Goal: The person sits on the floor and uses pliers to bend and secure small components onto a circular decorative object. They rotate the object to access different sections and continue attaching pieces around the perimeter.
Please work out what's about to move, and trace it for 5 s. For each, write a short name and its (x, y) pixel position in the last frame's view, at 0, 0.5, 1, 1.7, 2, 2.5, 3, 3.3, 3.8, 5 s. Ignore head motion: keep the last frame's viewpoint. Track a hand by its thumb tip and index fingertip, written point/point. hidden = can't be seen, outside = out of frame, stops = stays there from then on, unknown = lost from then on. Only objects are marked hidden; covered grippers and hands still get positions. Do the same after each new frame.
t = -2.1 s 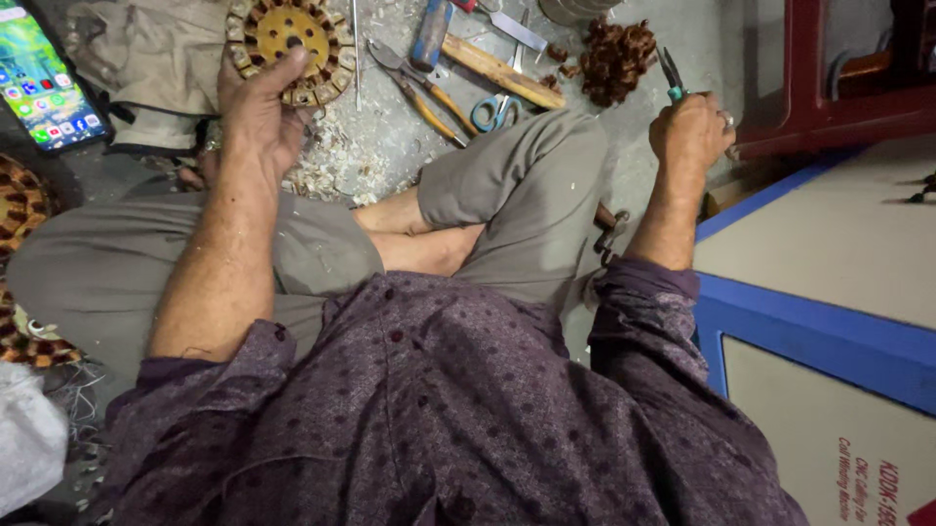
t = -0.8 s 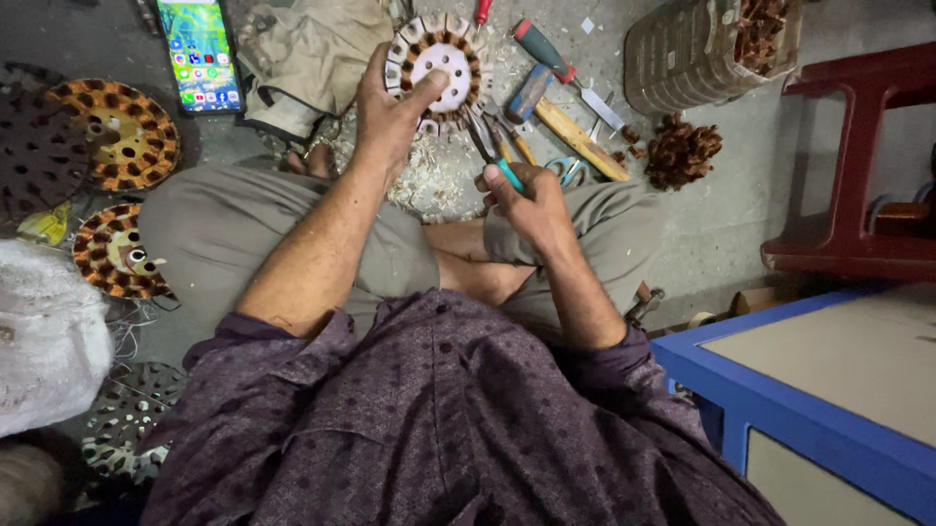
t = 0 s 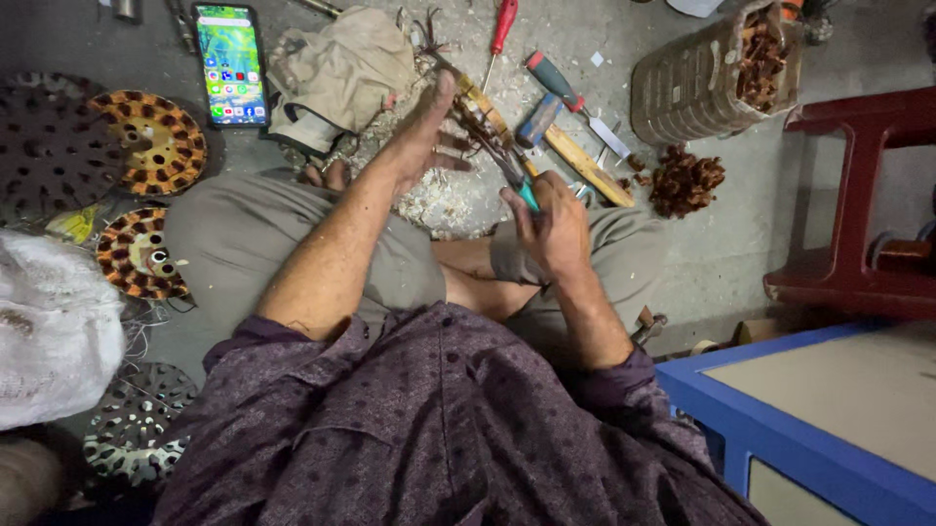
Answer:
round slotted stator with copper coils: (477, 108) (444, 102) (443, 103) (458, 116) (473, 141) (408, 97) (419, 100) (432, 103) (443, 101) (457, 116)
teal-handled needle-nose pliers: (519, 184) (514, 183) (503, 185) (486, 187) (489, 201) (708, 196) (712, 206) (569, 186) (508, 184) (485, 192)
left hand: (442, 82)/(449, 80) (448, 94)/(442, 73) (453, 98)/(435, 72) (470, 118)/(448, 74) (477, 160)/(479, 122) (413, 103)/(370, 79) (432, 105)/(406, 73) (442, 101)/(422, 75) (453, 102)/(431, 70) (464, 120)/(444, 78)
right hand: (506, 195)/(532, 202) (504, 199)/(524, 192) (496, 196)/(495, 208) (500, 189)/(488, 219) (489, 208)/(495, 236) (697, 211)/(710, 211) (706, 221)/(719, 220) (557, 196)/(557, 201) (496, 194)/(504, 208) (499, 195)/(489, 231)

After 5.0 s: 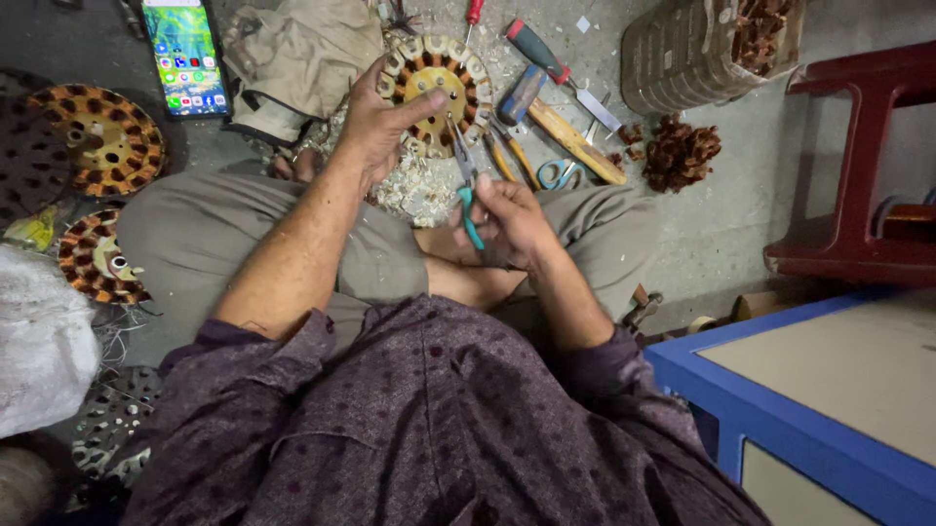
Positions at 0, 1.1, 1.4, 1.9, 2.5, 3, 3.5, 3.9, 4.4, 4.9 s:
round slotted stator with copper coils: (434, 95) (398, 79) (402, 86) (417, 85) (428, 89) (442, 97) (420, 81) (401, 77) (403, 83) (418, 80)
teal-handled needle-nose pliers: (468, 175) (714, 181) (685, 167) (484, 171) (463, 169) (469, 178) (547, 198) (701, 190) (574, 184) (487, 169)
left hand: (441, 99)/(419, 54) (403, 82)/(388, 51) (415, 90)/(389, 54) (425, 80)/(402, 50) (434, 87)/(417, 59) (456, 97)/(419, 49) (428, 71)/(397, 46) (398, 72)/(397, 57) (418, 79)/(398, 51) (430, 83)/(412, 55)
right hand: (483, 178)/(475, 216) (718, 200)/(727, 197) (665, 180)/(669, 184) (475, 185)/(483, 197) (470, 174)/(464, 206) (488, 176)/(489, 212) (538, 211)/(528, 223) (702, 210)/(709, 201) (559, 192)/(557, 200) (478, 178)/(484, 196)

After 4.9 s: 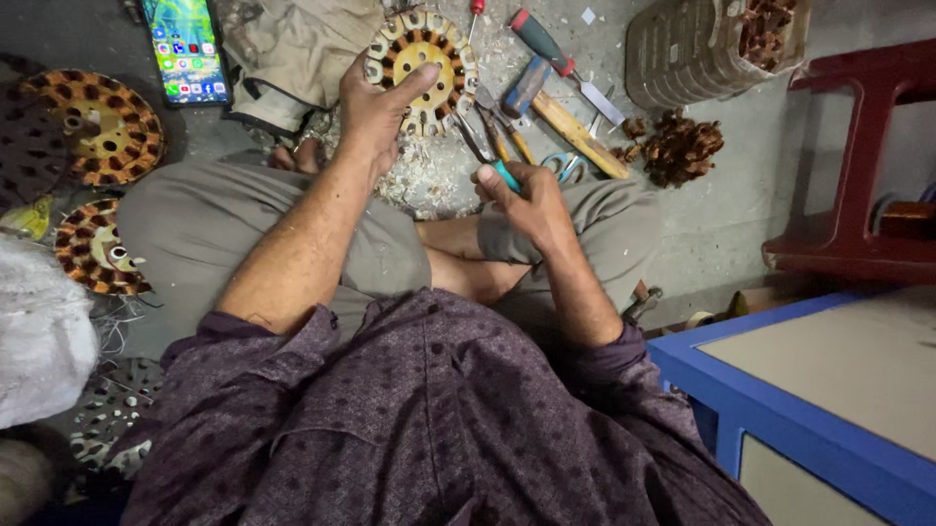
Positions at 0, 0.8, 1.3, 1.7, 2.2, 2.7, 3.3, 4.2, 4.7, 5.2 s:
round slotted stator with copper coils: (421, 70) (450, 99) (400, 76) (399, 70) (414, 75) (435, 78) (460, 112) (410, 81) (416, 80) (436, 84)
teal-handled needle-nose pliers: (490, 162) (475, 196) (640, 169) (722, 187) (498, 166) (478, 162) (479, 215) (722, 188) (501, 175) (482, 165)
left hand: (433, 74)/(415, 45) (453, 111)/(442, 61) (405, 76)/(390, 54) (403, 75)/(384, 57) (419, 71)/(406, 58) (442, 81)/(429, 58) (451, 118)/(454, 82) (417, 80)/(398, 57) (421, 78)/(378, 66) (444, 86)/(433, 64)
right hand: (481, 171)/(486, 189) (495, 189)/(489, 236) (627, 176)/(646, 180) (717, 210)/(727, 209) (498, 181)/(494, 190) (478, 168)/(471, 195) (500, 199)/(498, 247) (717, 204)/(738, 206) (497, 189)/(496, 202) (473, 173)/(485, 190)

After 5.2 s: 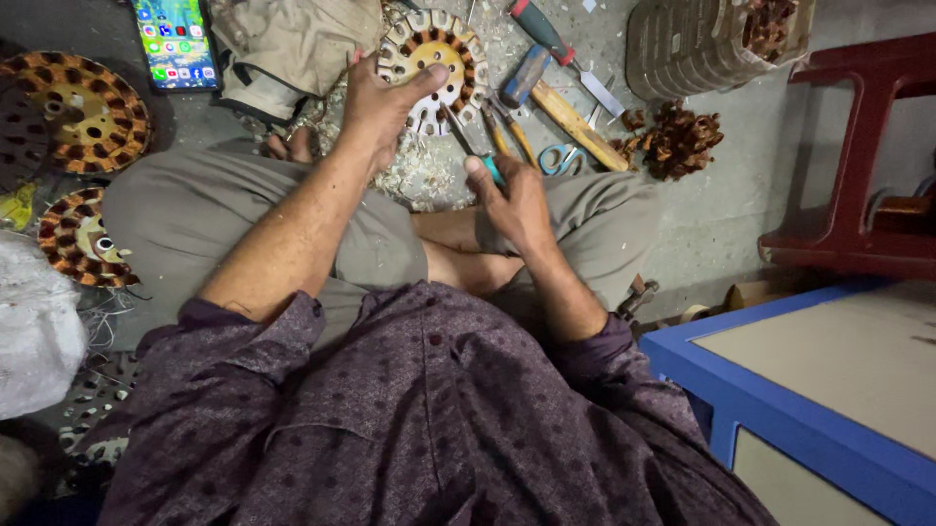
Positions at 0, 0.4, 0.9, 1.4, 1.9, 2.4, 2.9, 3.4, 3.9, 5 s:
round slotted stator with copper coils: (433, 72) (445, 81) (459, 87) (413, 61) (413, 68) (433, 75) (449, 84) (407, 72) (399, 59) (440, 68)
teal-handled needle-nose pliers: (480, 156) (467, 164) (485, 194) (711, 170) (586, 170) (486, 155) (471, 166) (577, 178) (720, 187) (468, 160)
left hand: (442, 74)/(430, 51) (447, 84)/(436, 59) (453, 84)/(449, 65) (406, 61)/(395, 42) (426, 66)/(408, 41) (443, 74)/(430, 52) (458, 90)/(447, 60) (418, 67)/(403, 48) (397, 55)/(396, 49) (445, 75)/(440, 54)
right hand: (471, 165)/(482, 181) (488, 169)/(484, 213) (494, 211)/(497, 239) (697, 182)/(709, 191) (572, 183)/(575, 188) (478, 170)/(488, 187) (491, 169)/(484, 209) (572, 194)/(566, 199) (707, 201)/(728, 202) (482, 161)/(472, 199)

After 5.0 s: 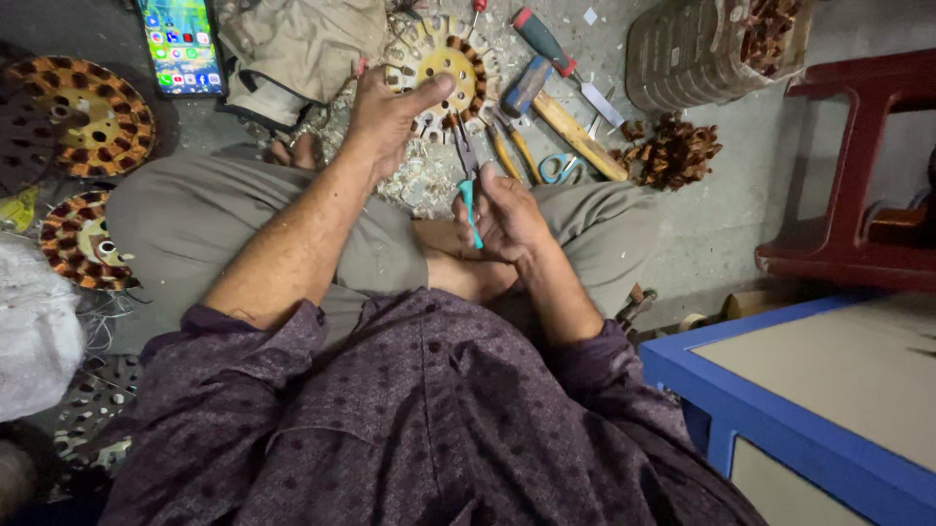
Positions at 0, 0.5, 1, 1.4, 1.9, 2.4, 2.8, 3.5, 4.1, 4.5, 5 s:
round slotted stator with copper coils: (443, 77) (460, 99) (412, 75) (412, 64) (423, 70) (444, 75) (458, 93) (421, 74) (422, 77) (432, 79) (453, 89)
teal-handled needle-nose pliers: (469, 168) (474, 204) (641, 179) (714, 200) (496, 166) (471, 165) (475, 193) (698, 183) (517, 172) (493, 171) (481, 177)
small copper coil piece: hidden (462, 158) (542, 201) (598, 231) (661, 264) stops
left hand: (448, 84)/(443, 64) (449, 104)/(452, 72) (419, 76)/(406, 57) (411, 66)/(406, 48) (431, 76)/(414, 55) (449, 84)/(442, 61) (453, 98)/(446, 73) (425, 81)/(381, 57) (436, 80)/(413, 50) (441, 80)/(418, 50) (459, 95)/(447, 59)
right hand: (483, 169)/(473, 206) (498, 189)/(489, 242) (625, 199)/(629, 209) (702, 215)/(720, 221) (494, 180)/(489, 190) (487, 166)/(471, 198) (490, 177)/(473, 215) (682, 203)/(696, 200) (516, 191)/(511, 196) (487, 185)/(487, 200) (494, 176)/(484, 214)

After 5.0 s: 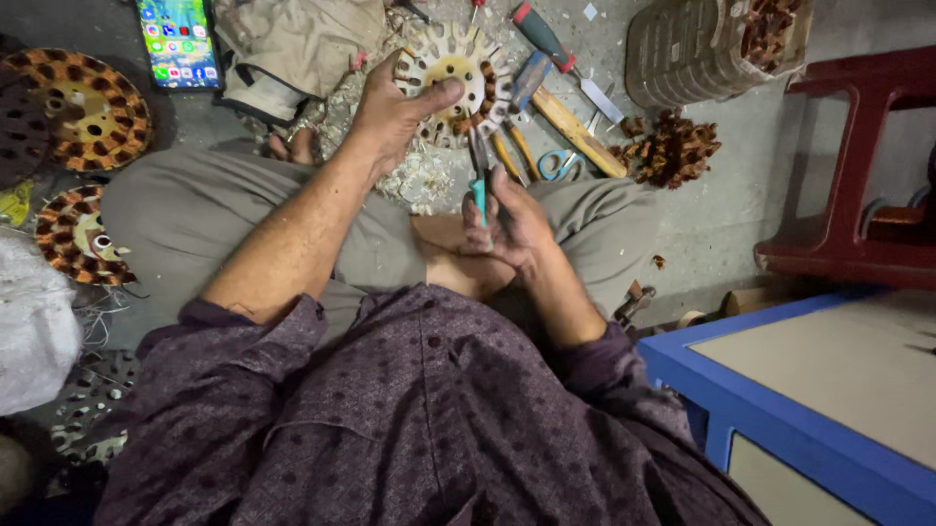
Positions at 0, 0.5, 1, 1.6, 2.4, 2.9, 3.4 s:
round slotted stator with copper coils: (452, 85) (460, 97) (419, 71) (420, 75) (448, 81) (414, 68) (419, 72)
teal-handled needle-nose pliers: (480, 174) (492, 182) (706, 183) (490, 171) (473, 170) (657, 178) (626, 175)
left hand: (457, 90)/(445, 54) (466, 122)/(450, 91) (421, 77)/(410, 55) (432, 75)/(408, 44) (460, 96)/(441, 59) (418, 70)/(401, 48) (432, 71)/(416, 45)
right hand: (492, 173)/(482, 211) (493, 191)/(504, 201) (700, 205)/(712, 204) (486, 181)/(484, 198) (496, 161)/(487, 201) (640, 193)/(651, 199) (609, 186)/(613, 194)

